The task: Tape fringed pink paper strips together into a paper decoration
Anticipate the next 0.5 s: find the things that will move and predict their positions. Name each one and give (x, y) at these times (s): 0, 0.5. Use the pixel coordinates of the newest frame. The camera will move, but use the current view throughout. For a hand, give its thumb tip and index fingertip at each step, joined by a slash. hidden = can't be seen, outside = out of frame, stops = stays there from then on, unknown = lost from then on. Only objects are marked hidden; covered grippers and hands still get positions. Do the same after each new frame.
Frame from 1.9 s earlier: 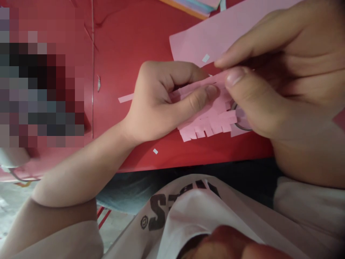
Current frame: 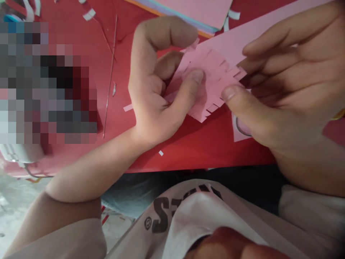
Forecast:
fringed pink woven paper piece: (209, 81) (206, 73)
left hand: (198, 87)/(186, 24) (193, 68)/(201, 21)
right hand: (220, 93)/(238, 51) (230, 84)/(231, 75)

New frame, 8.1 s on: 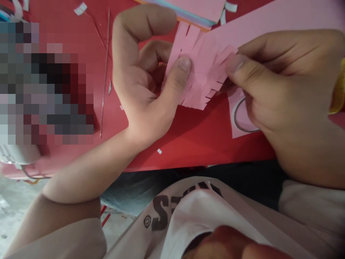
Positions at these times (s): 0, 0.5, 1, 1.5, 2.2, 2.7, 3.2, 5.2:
fringed pink woven paper piece: (201, 66) (213, 89) (211, 100) (211, 100) (208, 102) (206, 104) (190, 83) (192, 80)
right hand: (230, 62)/(220, 77) (248, 55)/(240, 24) (218, 101)/(205, 82) (219, 96)/(207, 86) (217, 92)/(204, 88) (210, 88)/(206, 91) (236, 72)/(228, 67) (210, 96)/(208, 74)

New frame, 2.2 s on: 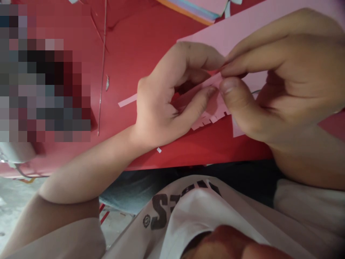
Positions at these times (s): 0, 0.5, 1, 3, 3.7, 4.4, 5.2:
fringed pink woven paper piece: (212, 102) (210, 104) (196, 82) (197, 78) (203, 79) (209, 78) (211, 83)
right hand: (223, 91)/(207, 87) (216, 87)/(210, 90) (244, 70)/(236, 65) (214, 95)/(213, 72) (212, 100)/(215, 73) (221, 92)/(220, 71) (229, 89)/(223, 68)

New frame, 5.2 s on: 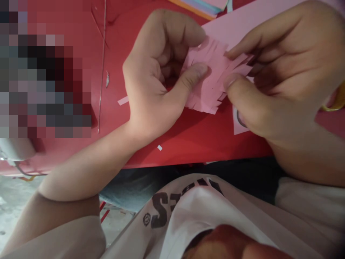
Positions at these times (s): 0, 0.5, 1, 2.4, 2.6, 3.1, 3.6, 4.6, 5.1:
fringed pink woven paper piece: (213, 75) (213, 89) (213, 94) (215, 168) (210, 169) (211, 144) (212, 128) stops
white tape roll: (244, 119) (244, 119) (244, 119) (244, 119) (285, 119) hidden hidden hidden (225, 5)
left hand: (209, 64)/(201, 47) (206, 59)/(210, 33) (216, 74)/(238, 42) (241, 168)/(267, 121) (233, 167)/(279, 110) unknown
right hand: (232, 82)/(226, 59) (230, 71)/(227, 45) (222, 83)/(223, 85) (263, 124)/(283, 106) (250, 121)/(255, 121) outside/(233, 2) (233, 23)/(224, 26) (252, 13)/(245, 24) (227, 51)/(227, 46)

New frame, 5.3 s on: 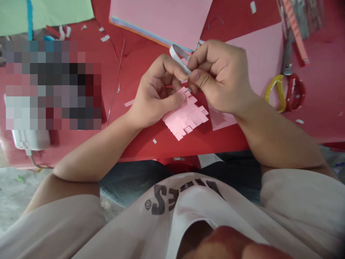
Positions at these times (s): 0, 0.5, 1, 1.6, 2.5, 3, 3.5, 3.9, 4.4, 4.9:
fringed pink woven paper piece: (184, 115) (179, 121) (182, 123) (181, 125) (183, 127) (183, 128) (184, 128) (182, 127) (184, 132) (185, 127)
white tape roll: (182, 60) (210, 36) (200, 49) stops
small piece of double-sided tape: hidden (190, 61) (198, 54) (199, 65) (201, 56) (197, 68) (205, 59) (203, 56) (207, 55) (203, 53)
left hand: (188, 96)/(181, 82) (189, 101)/(190, 61) (191, 105)/(199, 53) (189, 111)/(200, 62) (191, 108)/(197, 53) (190, 111)/(202, 73) (184, 110)/(202, 58) (185, 112)/(204, 59) (189, 116)/(206, 55) (188, 111)/(208, 55)
right hand: (186, 76)/(190, 75) (201, 59)/(198, 56) (203, 68)/(202, 67) (205, 69)/(211, 72) (206, 63)/(214, 76) (195, 72)/(195, 69) (200, 60)/(226, 73) (203, 71)/(217, 81) (203, 65)/(224, 82) (200, 69)/(224, 75)

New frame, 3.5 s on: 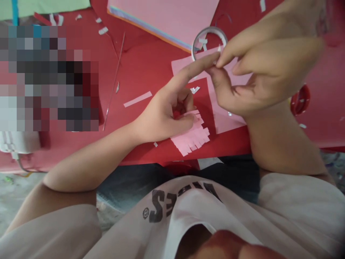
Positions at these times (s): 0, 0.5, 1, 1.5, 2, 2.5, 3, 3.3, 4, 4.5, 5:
small piece of double-sided tape: (217, 59) (214, 56) (219, 54) (216, 52) (218, 56) (216, 58) (212, 55) (210, 54) (207, 53) (205, 53) (208, 49)
white tape backing strip: hidden (215, 51) (220, 47) (217, 46) (219, 49) (229, 39) (237, 31) (226, 57) (217, 63) (212, 53) (208, 92)
left hand: (191, 114)/(214, 58) (191, 116)/(217, 59) (196, 120)/(219, 54) (194, 115)/(222, 54) (194, 116)/(222, 59) (193, 117)/(222, 58) (196, 119)/(217, 54) (198, 114)/(211, 57) unknown
right hand: (210, 59)/(236, 74) (211, 72)/(226, 83) (212, 65)/(234, 85) (209, 69)/(234, 77) unknown

